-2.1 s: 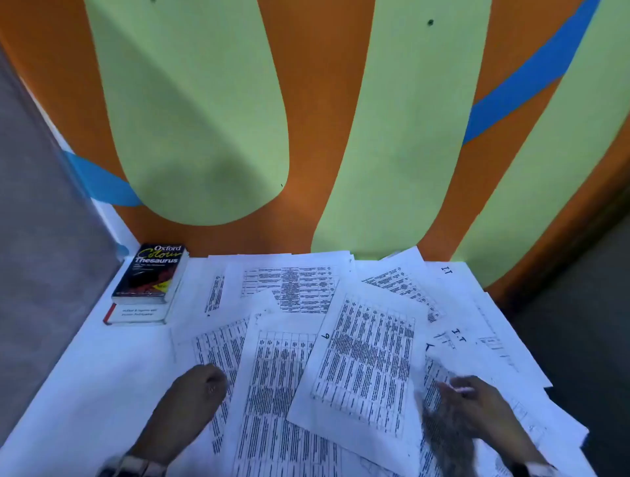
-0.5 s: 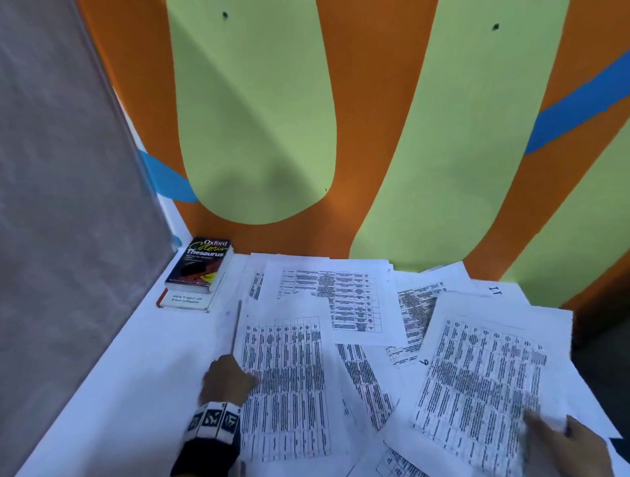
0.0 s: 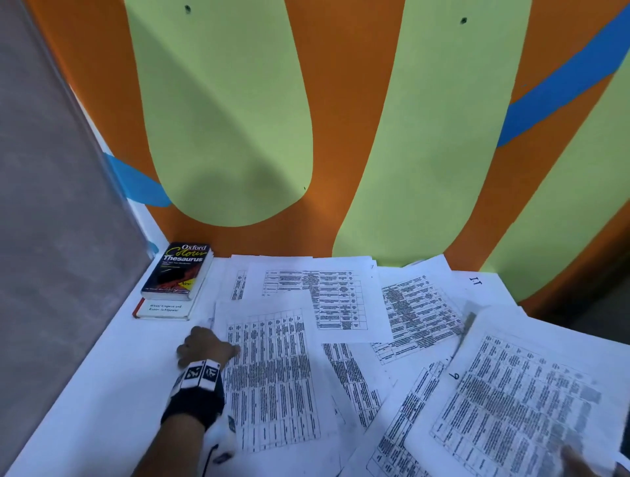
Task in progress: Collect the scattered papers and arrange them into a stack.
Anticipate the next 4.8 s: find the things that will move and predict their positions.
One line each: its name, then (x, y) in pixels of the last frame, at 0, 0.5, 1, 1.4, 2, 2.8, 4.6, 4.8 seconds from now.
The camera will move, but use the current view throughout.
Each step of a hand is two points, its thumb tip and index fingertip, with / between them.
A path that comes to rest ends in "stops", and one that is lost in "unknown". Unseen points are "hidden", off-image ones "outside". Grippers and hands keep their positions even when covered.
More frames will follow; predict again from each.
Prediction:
stack of printed papers: hidden hidden (257, 380) (260, 391) (223, 371) (330, 252) (160, 193) (155, 196)
printed sheet marked 9: hidden hidden (453, 414) (398, 376) (313, 315) hidden hidden hidden
printed sheet with torn corner holes: (315, 298) (315, 298) (315, 298) (315, 298) hidden hidden (302, 318) (299, 321)

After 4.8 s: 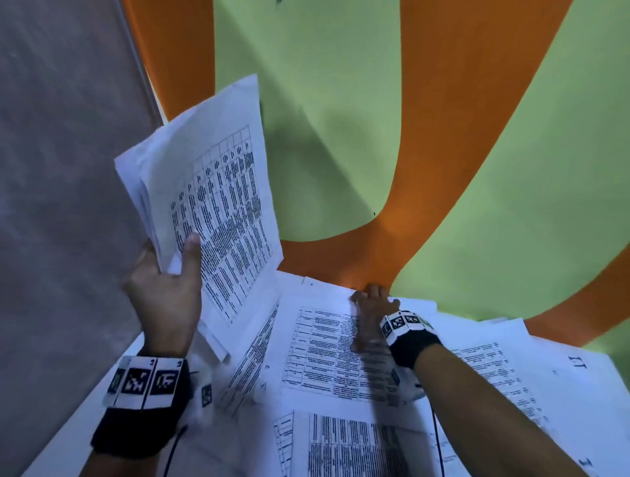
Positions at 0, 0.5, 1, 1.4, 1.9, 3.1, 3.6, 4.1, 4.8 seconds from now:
stack of printed papers: (209, 216) (223, 228) (195, 236) (227, 267) (254, 272) (224, 275) (224, 291) (227, 297) (344, 386)
printed sheet with torn corner holes: (340, 356) (350, 345) (492, 355) (457, 437) (437, 436) (394, 392) (346, 434) (392, 398) (358, 362)
left hand: (189, 231)/(179, 225) (204, 245)/(197, 246) (170, 253)/(172, 260) (198, 281)/(190, 279) (226, 283)/(214, 269) (200, 286)/(190, 270) (198, 301)/(188, 284) (194, 297)/(195, 285) (279, 325)/(315, 345)
right hand: (352, 337)/(353, 297) (387, 307)/(380, 306) (530, 303)/(547, 315) (463, 357)/(452, 345) (444, 363)/(440, 359) (452, 390)/(463, 407) (407, 426)/(419, 416) (446, 386)/(451, 348) (429, 363)/(422, 356)

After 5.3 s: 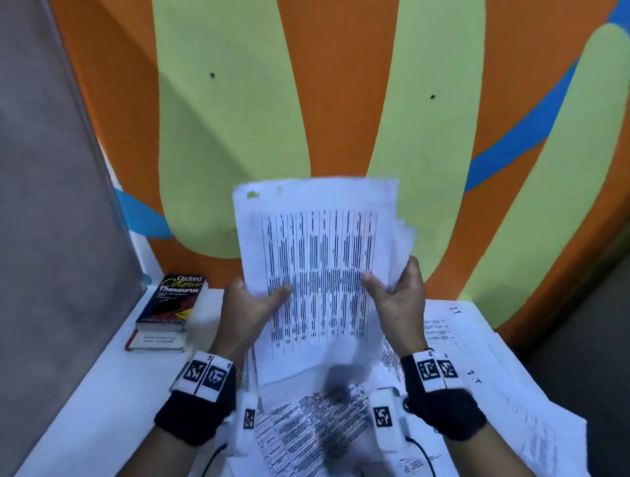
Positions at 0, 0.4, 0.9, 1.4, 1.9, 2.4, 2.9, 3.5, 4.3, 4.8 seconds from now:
stack of printed papers: (317, 280) (320, 287) (326, 278) (269, 252) (250, 245) (236, 248) (222, 240) (225, 253) (260, 261) (282, 277)
printed sheet marked H.R: (315, 433) (315, 433) (315, 433) (304, 413) (299, 411) (301, 388) (378, 359) (377, 367) (439, 406) (419, 437)
left hand: (293, 284)/(274, 279) (285, 273)/(276, 259) (294, 284)/(283, 268) (244, 253)/(242, 265) (226, 245)/(212, 266) (209, 251)/(204, 261) (201, 248)/(194, 251) (203, 260)/(192, 261) (234, 264)/(229, 263) (256, 278)/(252, 298)
right hand: (366, 272)/(384, 257) (370, 268)/(375, 247) (363, 281)/(376, 256) (300, 397)/(284, 360) (304, 386)/(284, 351) (316, 348)/(304, 332) (412, 357)/(429, 351) (403, 357)/(426, 346) (424, 345)/(415, 338) (397, 380)/(389, 377)

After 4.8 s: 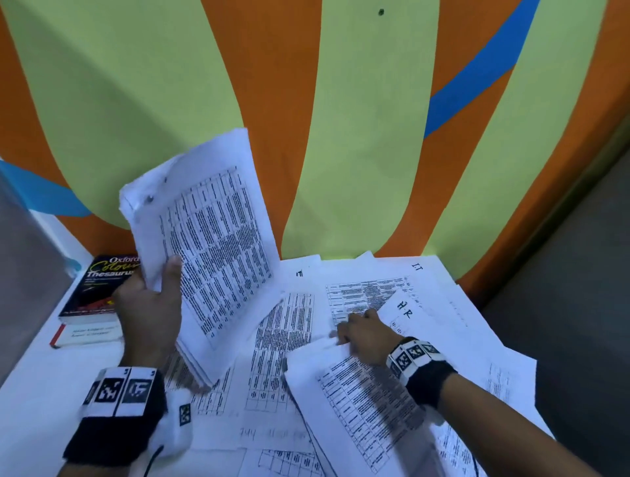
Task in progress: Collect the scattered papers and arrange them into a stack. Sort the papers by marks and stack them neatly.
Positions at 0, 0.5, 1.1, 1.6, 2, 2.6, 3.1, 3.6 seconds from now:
stack of printed papers: (212, 254) (246, 305) (269, 354) (279, 236) (276, 292) (272, 273) (270, 262) (265, 272)
printed sheet marked H.R: (379, 398) (333, 281) (271, 360) hidden hidden hidden hidden hidden
printed sheet marked H.R: (477, 418) (477, 418) (477, 418) (477, 418) (477, 418) (477, 418) (477, 418) (467, 406)
left hand: (177, 259)/(176, 281) (205, 283)/(210, 280) (248, 333)/(246, 325) (231, 241)/(207, 269) (225, 255)/(221, 243) (220, 252)/(213, 251) (216, 262)/(195, 237) (230, 260)/(227, 258)
right hand: (358, 344)/(349, 343) (313, 281)/(314, 287) (245, 362)/(230, 328) (341, 236)/(347, 221) (333, 250)/(343, 220) (329, 253)/(329, 230) (327, 259)/(324, 242) (423, 345)/(443, 333)

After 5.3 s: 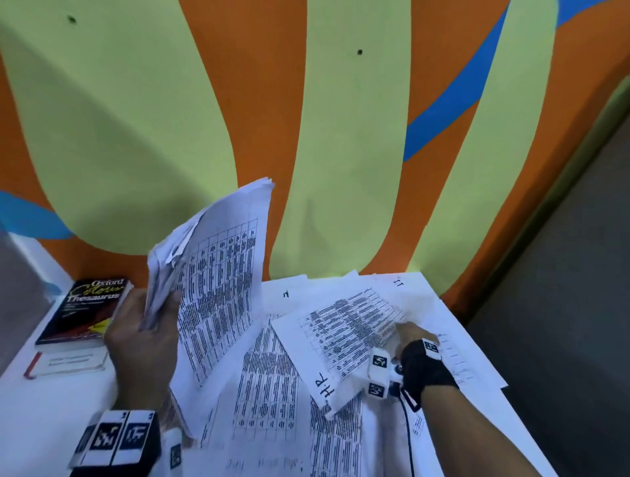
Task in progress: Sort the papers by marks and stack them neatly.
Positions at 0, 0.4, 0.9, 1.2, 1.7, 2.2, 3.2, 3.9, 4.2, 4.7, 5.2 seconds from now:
stack of printed papers: (215, 300) (187, 293) (122, 299) (102, 319) (124, 320) (140, 328) (87, 361) (196, 360) (239, 311) (264, 301) (269, 287)
printed sheet marked H.R: (349, 339) (375, 270) (280, 368) (254, 396) (294, 314) (318, 289) (247, 305) (239, 359) hidden hidden hidden
left hand: (181, 297)/(178, 292) (153, 290)/(148, 274) (73, 298)/(66, 297) (57, 316)/(49, 307) (68, 313)/(57, 307) (94, 318)/(88, 323) (25, 347)/(27, 354) (151, 330)/(165, 319) (199, 300)/(196, 299) (215, 291)/(212, 291) (218, 285)/(213, 289)
right hand: (398, 322)/(404, 321) (408, 245)/(442, 214) (303, 330)/(309, 327) (291, 340)/(298, 329) (322, 274)/(331, 278) (339, 236)/(344, 239) (265, 268)/(272, 248) (274, 310)/(269, 301) (282, 275)/(285, 256) (310, 292)/(320, 269) (323, 281)/(326, 283)

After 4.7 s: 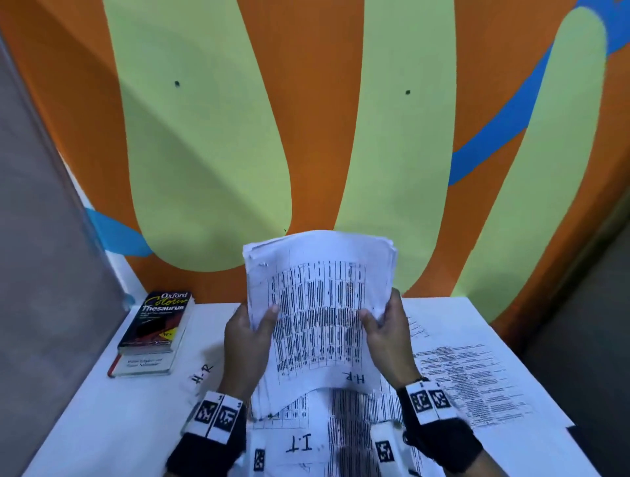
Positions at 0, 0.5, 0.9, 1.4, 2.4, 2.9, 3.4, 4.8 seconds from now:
stack of printed papers: (319, 317) (324, 304) (304, 307) (213, 303) (211, 311) (218, 312) (230, 314) (309, 340)
printed sheet marked I.T: (359, 428) (359, 428) (359, 428) (373, 411) (362, 424) (407, 360) (424, 399) (334, 312)
left hand: (276, 305)/(274, 305) (279, 299)/(275, 303) (268, 301)/(260, 328) (185, 313)/(182, 336) (184, 321)/(178, 341) (185, 316)/(182, 325) (202, 322)/(198, 331) (265, 300)/(282, 305)
right hand: (361, 310)/(370, 289) (374, 300)/(377, 302) (358, 375)/(369, 365) (302, 379)/(324, 346) (412, 449)/(426, 443) (445, 341)/(459, 343) (431, 361)/(417, 342) (359, 315)/(366, 300)

